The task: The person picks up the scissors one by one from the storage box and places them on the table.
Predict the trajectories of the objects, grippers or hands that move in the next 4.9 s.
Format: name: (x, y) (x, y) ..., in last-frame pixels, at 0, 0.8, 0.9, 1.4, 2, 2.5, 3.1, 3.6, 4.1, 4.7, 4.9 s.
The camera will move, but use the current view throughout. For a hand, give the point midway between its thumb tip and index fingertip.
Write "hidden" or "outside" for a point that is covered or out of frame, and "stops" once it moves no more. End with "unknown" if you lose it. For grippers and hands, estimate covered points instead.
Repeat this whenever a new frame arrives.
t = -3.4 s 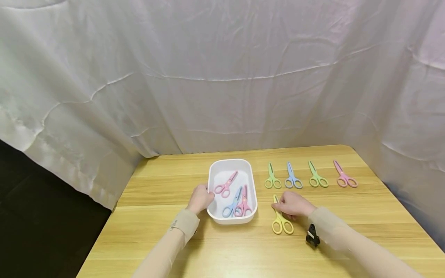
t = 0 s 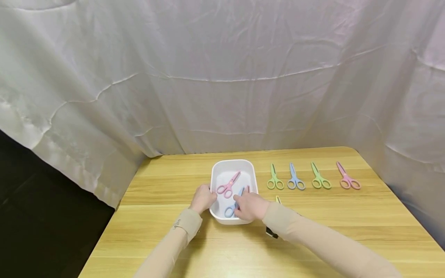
pink scissors: (248, 191) (248, 191) (248, 191) (248, 191) (248, 191) (242, 209) (243, 211) (242, 212) stops
right hand: (236, 204) (232, 205) (232, 205) (231, 194) (235, 199) (235, 203) (236, 204) (237, 206) stops

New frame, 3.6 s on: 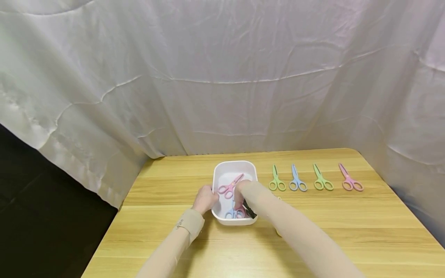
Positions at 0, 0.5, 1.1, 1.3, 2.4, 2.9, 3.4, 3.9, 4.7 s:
pink scissors: (243, 211) (243, 212) (244, 213) (244, 214) hidden (244, 204) (242, 199) (239, 196) (240, 193)

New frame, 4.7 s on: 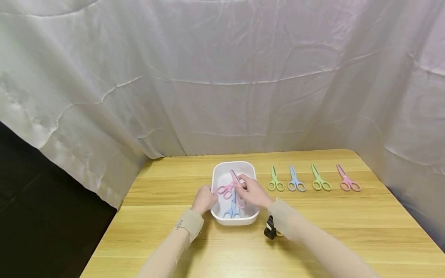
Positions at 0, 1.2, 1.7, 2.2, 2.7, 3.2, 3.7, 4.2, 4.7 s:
pink scissors: (238, 189) (264, 190) (274, 196) (288, 200) (299, 209) (306, 214) (308, 218) stops
right hand: (236, 184) (260, 183) (272, 190) (284, 196) (294, 204) (300, 209) (301, 212) (303, 215) (304, 215)

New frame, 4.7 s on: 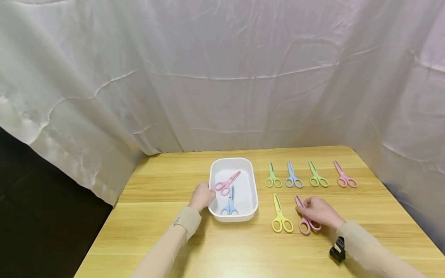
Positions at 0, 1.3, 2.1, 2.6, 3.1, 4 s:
right hand: (301, 212) (304, 211) (303, 210) (303, 209) (290, 214) (282, 218)

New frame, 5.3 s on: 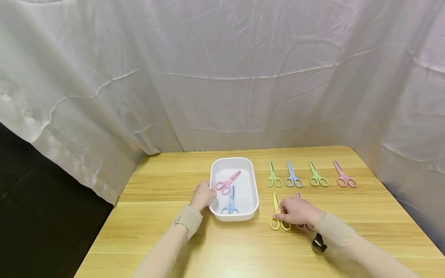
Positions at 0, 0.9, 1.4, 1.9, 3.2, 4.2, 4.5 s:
right hand: (281, 217) (243, 195) (227, 184) (223, 191) (230, 205) stops

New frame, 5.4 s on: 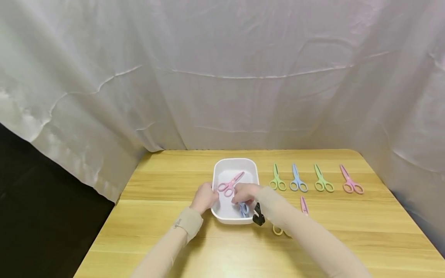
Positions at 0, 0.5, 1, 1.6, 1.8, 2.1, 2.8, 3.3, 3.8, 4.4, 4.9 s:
blue scissors: (243, 208) (239, 203) (239, 192) (241, 187) (242, 186) (242, 186) (255, 185) (272, 186) (287, 189) (300, 195) (312, 200)
right hand: (236, 204) (237, 199) (237, 192) (237, 181) (240, 178) (242, 175) (254, 175) (272, 177) (286, 180) (299, 186) (310, 190)

